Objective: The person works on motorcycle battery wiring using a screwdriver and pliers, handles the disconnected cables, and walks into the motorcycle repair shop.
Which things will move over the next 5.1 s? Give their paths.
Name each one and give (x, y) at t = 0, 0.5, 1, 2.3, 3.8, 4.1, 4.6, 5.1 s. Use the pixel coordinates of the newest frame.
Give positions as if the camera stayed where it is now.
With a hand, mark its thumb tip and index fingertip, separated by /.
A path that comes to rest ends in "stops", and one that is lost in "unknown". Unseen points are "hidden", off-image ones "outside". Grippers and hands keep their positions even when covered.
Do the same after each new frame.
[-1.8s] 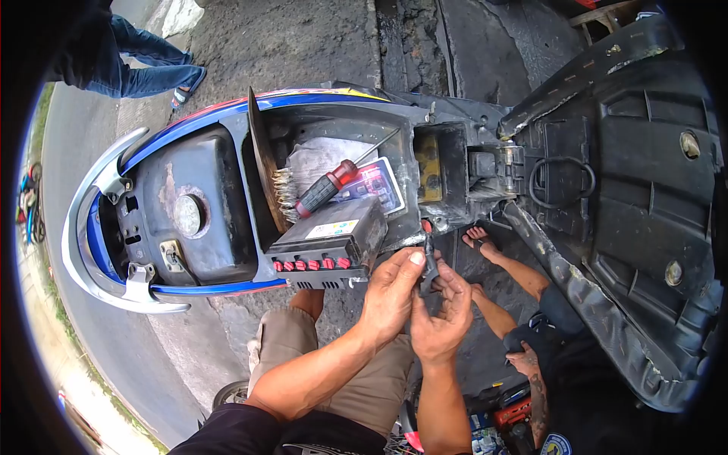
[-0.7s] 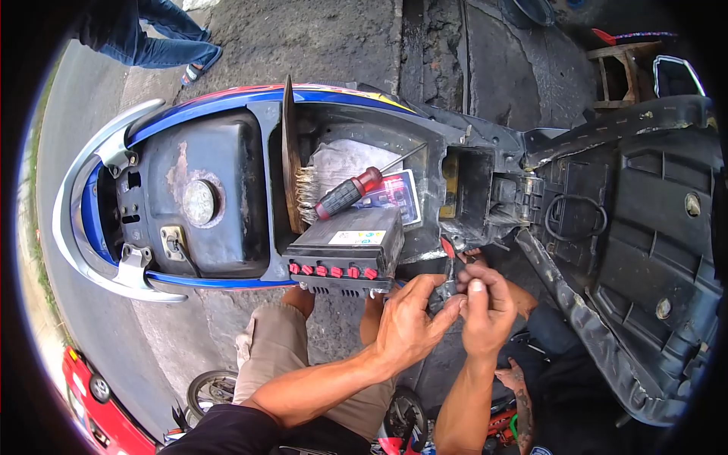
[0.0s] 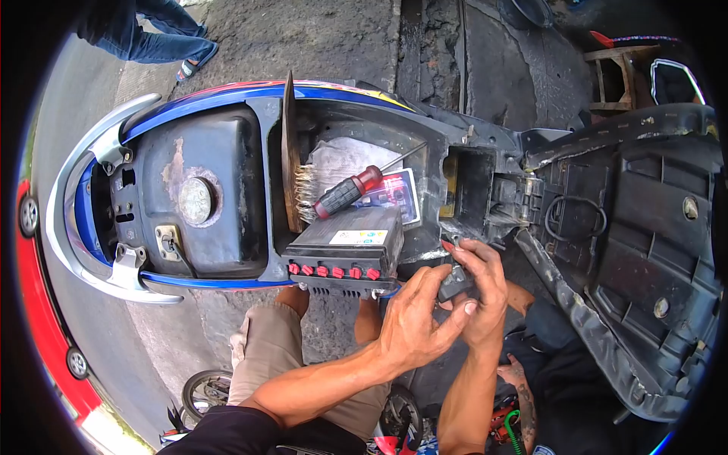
small dark piece of sandpaper: (455, 282) (483, 222) (447, 244) (423, 275) hidden hidden hidden hidden
left hand: (467, 304)/(450, 263) (449, 295)/(446, 270) (459, 260)/(447, 229) (432, 283)/(421, 252) (440, 273)/(423, 249) (439, 263)/(425, 248) (441, 247)/(431, 237) (434, 249)/(426, 250)
right hand: (461, 279)/(465, 248) (469, 238)/(466, 235) (460, 260)/(463, 243) (422, 282)/(423, 270) (407, 321)/(410, 312) (434, 319)/(469, 304) (434, 300)/(457, 280) (450, 287)/(463, 268)

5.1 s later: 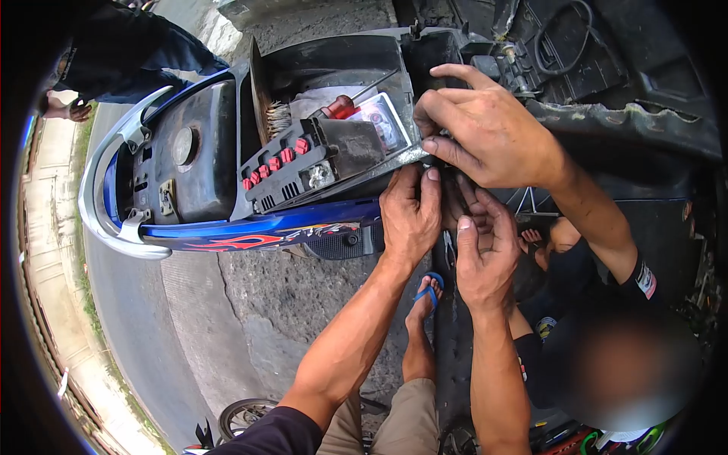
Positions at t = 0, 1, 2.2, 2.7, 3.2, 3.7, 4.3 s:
red battery cable with metal terminal: hidden (430, 187) (447, 181) stops
small dark piece of sandpaper: hidden (454, 212) (464, 282) (476, 284) (470, 289) (469, 300) (474, 279)
left hand: (433, 172)/(428, 181) (442, 226)/(444, 212) (444, 185)/(453, 206) (453, 193)/(459, 217) (443, 189)/(452, 214) stops
right hand: (467, 221)/(479, 192) (442, 216)/(457, 224) (466, 274)/(454, 278) (477, 280)/(462, 291) (470, 283)/(489, 271) (475, 279)/(464, 298) (459, 279)/(466, 278)

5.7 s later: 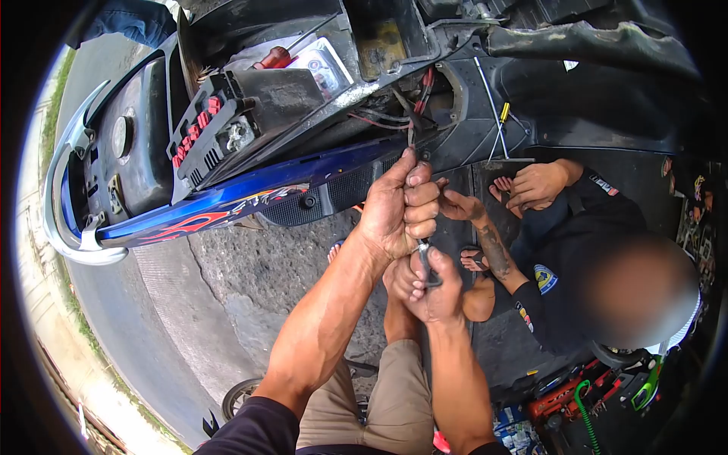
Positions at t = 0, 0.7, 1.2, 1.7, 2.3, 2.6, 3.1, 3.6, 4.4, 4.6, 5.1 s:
red battery cable with metal terminal: (411, 141) (412, 139) (414, 168) (408, 148) (399, 136) (401, 142) (410, 146) (405, 143) (406, 143) (403, 148) (405, 155)
small dark piece of sandpaper: (429, 271) (445, 274) (428, 253) (436, 250) (414, 270) (434, 250) hidden hidden hidden hidden hidden
left hand: (406, 149)/(410, 180) (408, 148)/(414, 178) (409, 159)/(432, 161) (406, 155)/(414, 176) (396, 143)/(406, 156) (393, 149)/(404, 159) (407, 153)/(429, 178) (406, 147)/(420, 164) (420, 150)/(430, 174) (411, 165)/(412, 188) (412, 174)/(412, 193)
right hand: (439, 249)/(424, 278) (449, 255)/(441, 283) (419, 249)/(447, 230) (430, 241)/(418, 259) (417, 271)/(414, 278) (429, 247)/(443, 245) (424, 217)/(426, 217) (430, 225)/(414, 231) (444, 206)/(450, 198) (426, 224)/(427, 214) (421, 221)/(417, 221)

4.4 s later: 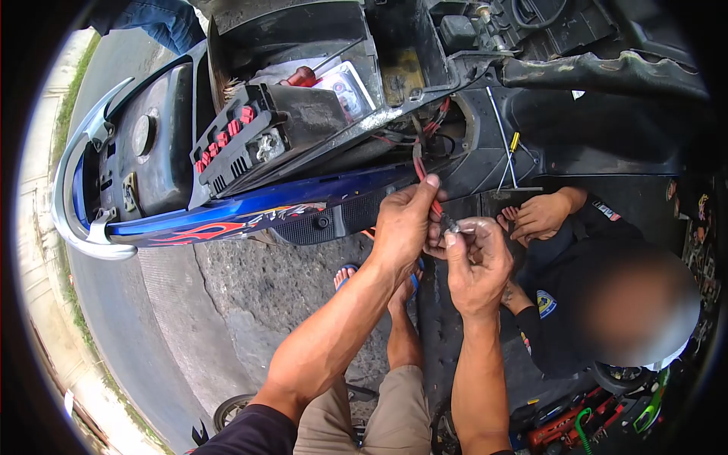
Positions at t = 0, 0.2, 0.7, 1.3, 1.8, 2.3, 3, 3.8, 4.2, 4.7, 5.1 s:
red battery cable with metal terminal: (420, 171) (417, 175) (417, 182) (415, 193) (421, 196) (419, 196) (428, 188) (407, 191) (411, 187) (414, 200) (414, 180)
left hand: (433, 178)/(441, 202) (423, 192)/(423, 214) (424, 201)/(423, 219) (424, 214)/(418, 235) (435, 215)/(433, 229) (435, 216)/(426, 237) (439, 205)/(442, 226) (396, 219)/(417, 231) (413, 224)/(420, 241) (415, 240)/(421, 242) (423, 202)/(417, 211)
right hand: (454, 232)/(460, 225) (435, 248)/(437, 239) (430, 246)/(426, 246) (423, 238)/(424, 245) (429, 255)/(423, 257) (448, 244)/(438, 243) (481, 273)/(474, 281) (422, 297)/(431, 291) (420, 211)/(410, 218) (431, 236)/(424, 232) (420, 215)/(414, 220)

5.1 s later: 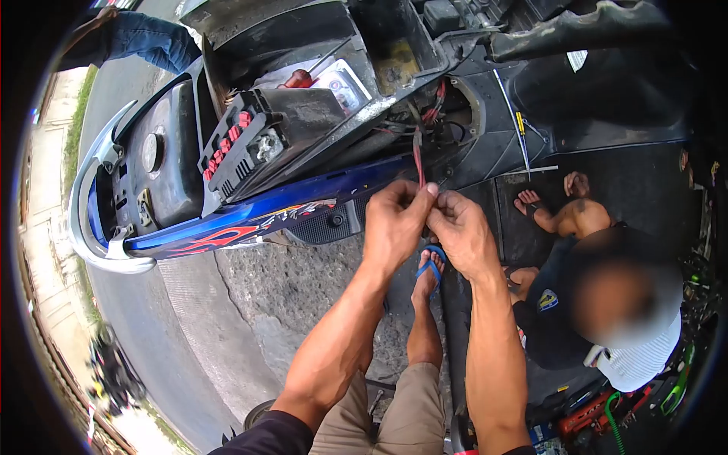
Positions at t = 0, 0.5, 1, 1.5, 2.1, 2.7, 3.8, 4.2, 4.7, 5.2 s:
red battery cable with metal terminal: (420, 168) (421, 157) (430, 150) (427, 140) (420, 138) (435, 165) (444, 178) (455, 177) (456, 173) (457, 181)
left hand: (431, 190)/(426, 199) (396, 170)/(410, 187) (385, 164)/(390, 193) (403, 152)/(422, 168) (416, 148)/(433, 165) (406, 184)/(430, 197) (442, 231)/(463, 247) (470, 201)/(475, 208) (477, 200)/(472, 209) (466, 228)/(478, 219)
right hand: (429, 203)/(424, 209) (435, 160)/(426, 170) (446, 142)/(440, 149) (438, 135)/(449, 151) (434, 119)/(458, 114) (451, 139)/(443, 144) (460, 219)/(452, 227) (473, 224)/(464, 228) (477, 268)/(482, 247) (488, 232)/(481, 233)

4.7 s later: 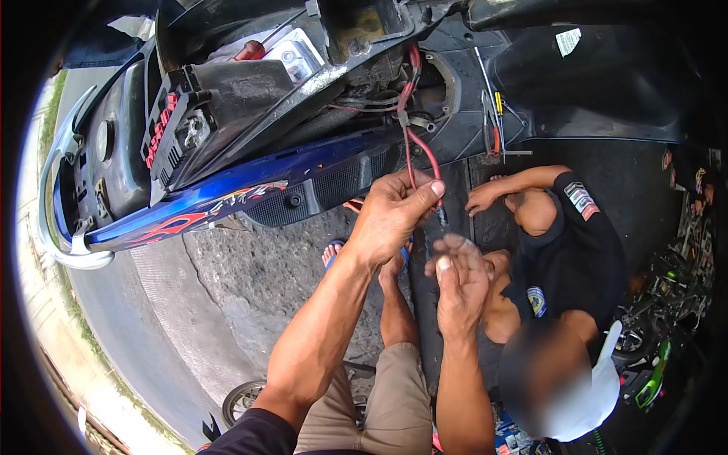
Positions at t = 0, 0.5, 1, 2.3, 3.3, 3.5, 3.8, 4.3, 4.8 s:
red battery cable with metal terminal: (421, 154) (422, 163) (416, 163) (393, 127) (392, 134) (393, 133) (397, 143) (403, 151) (404, 144)
left hand: (444, 185)/(438, 194) (430, 215)/(445, 205) (424, 230)/(418, 232) (435, 185)/(426, 181) (434, 193)/(431, 176) (433, 198)/(430, 181) (418, 212)/(417, 197) (427, 220)/(421, 204) (420, 213)/(421, 191)
right hand: (442, 258)/(448, 235) (455, 221)/(447, 220) (454, 225)/(440, 238) (454, 189)/(458, 176) (467, 197)/(452, 190) (454, 207)/(451, 186) (427, 218)/(433, 200) (424, 221)/(439, 207) (430, 222)/(442, 201)

